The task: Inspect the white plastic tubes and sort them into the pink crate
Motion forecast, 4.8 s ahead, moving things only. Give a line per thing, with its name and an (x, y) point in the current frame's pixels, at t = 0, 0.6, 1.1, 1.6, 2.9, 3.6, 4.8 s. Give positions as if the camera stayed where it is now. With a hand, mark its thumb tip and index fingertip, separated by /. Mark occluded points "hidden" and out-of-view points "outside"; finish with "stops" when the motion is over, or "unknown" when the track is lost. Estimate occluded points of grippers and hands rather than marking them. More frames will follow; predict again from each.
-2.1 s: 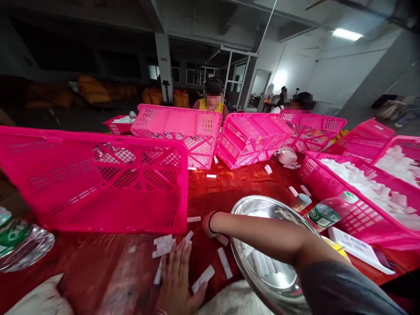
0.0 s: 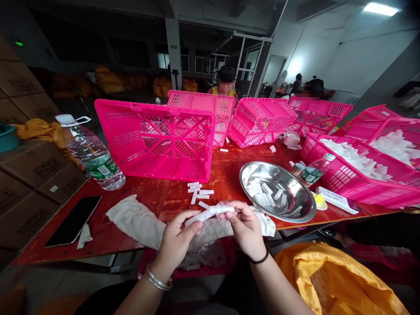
white plastic tube: (200, 217) (215, 225) (223, 236) hidden hidden hidden hidden
white plastic tube: (240, 205) (240, 205) (240, 205) hidden (199, 230) (210, 230) (222, 233)
left hand: (198, 220)/(197, 213) (211, 235)/(214, 222) (221, 246)/(222, 241) (232, 263)/(234, 254) (198, 235)/(200, 225) (211, 234)/(213, 236) (220, 240)/(226, 242)
right hand: (229, 213)/(230, 205) (230, 215)/(228, 217) (237, 230)/(236, 239) unknown

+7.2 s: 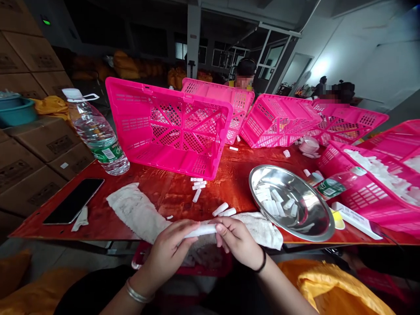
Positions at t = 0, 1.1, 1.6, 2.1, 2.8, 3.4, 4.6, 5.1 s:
white plastic tube: (220, 209) (220, 209) (210, 198) (164, 215) (191, 224) (206, 235) hidden hidden
white plastic tube: (227, 213) (227, 213) (201, 218) (173, 224) (185, 240) (203, 260) (199, 250) (213, 244)
left hand: (192, 237)/(200, 224) (206, 268)/(212, 251) (202, 228)/(190, 207) (166, 220)/(169, 212) (182, 227)/(189, 221) (200, 237)/(206, 230) (195, 257)/(195, 244) (198, 258)/(212, 248)
right hand: (217, 225)/(212, 230) (241, 237)/(233, 230) (208, 205)/(206, 197) (188, 203)/(181, 198) (211, 225)/(203, 222) (218, 224)/(222, 231) (226, 254)/(219, 245) (230, 237)/(225, 232)

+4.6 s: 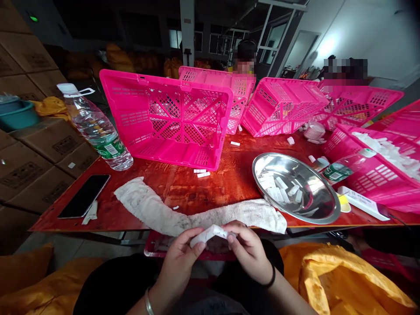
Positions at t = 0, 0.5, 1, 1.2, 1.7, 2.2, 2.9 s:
white plastic tube: (205, 235) (218, 229) (218, 237) (219, 238) (228, 243) (226, 247) hidden
left hand: (201, 242)/(201, 230) (204, 242)/(217, 232) (215, 248)/(217, 230) (219, 247)/(220, 235) (224, 247)/(223, 272) (223, 244)/(227, 249) unknown
right hand: (231, 237)/(223, 230) (234, 221)/(229, 218) (238, 233)/(237, 228) (239, 233)/(234, 228) (236, 237)/(235, 229) (244, 245)/(235, 241) (207, 185)/(204, 173)

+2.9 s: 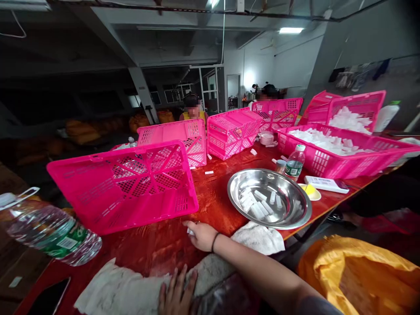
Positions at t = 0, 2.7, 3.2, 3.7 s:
stainless steel bowl: (269, 199) (269, 196) (382, 252) outside
right hand: (194, 235)/(187, 223) (301, 213)/(295, 221) outside outside

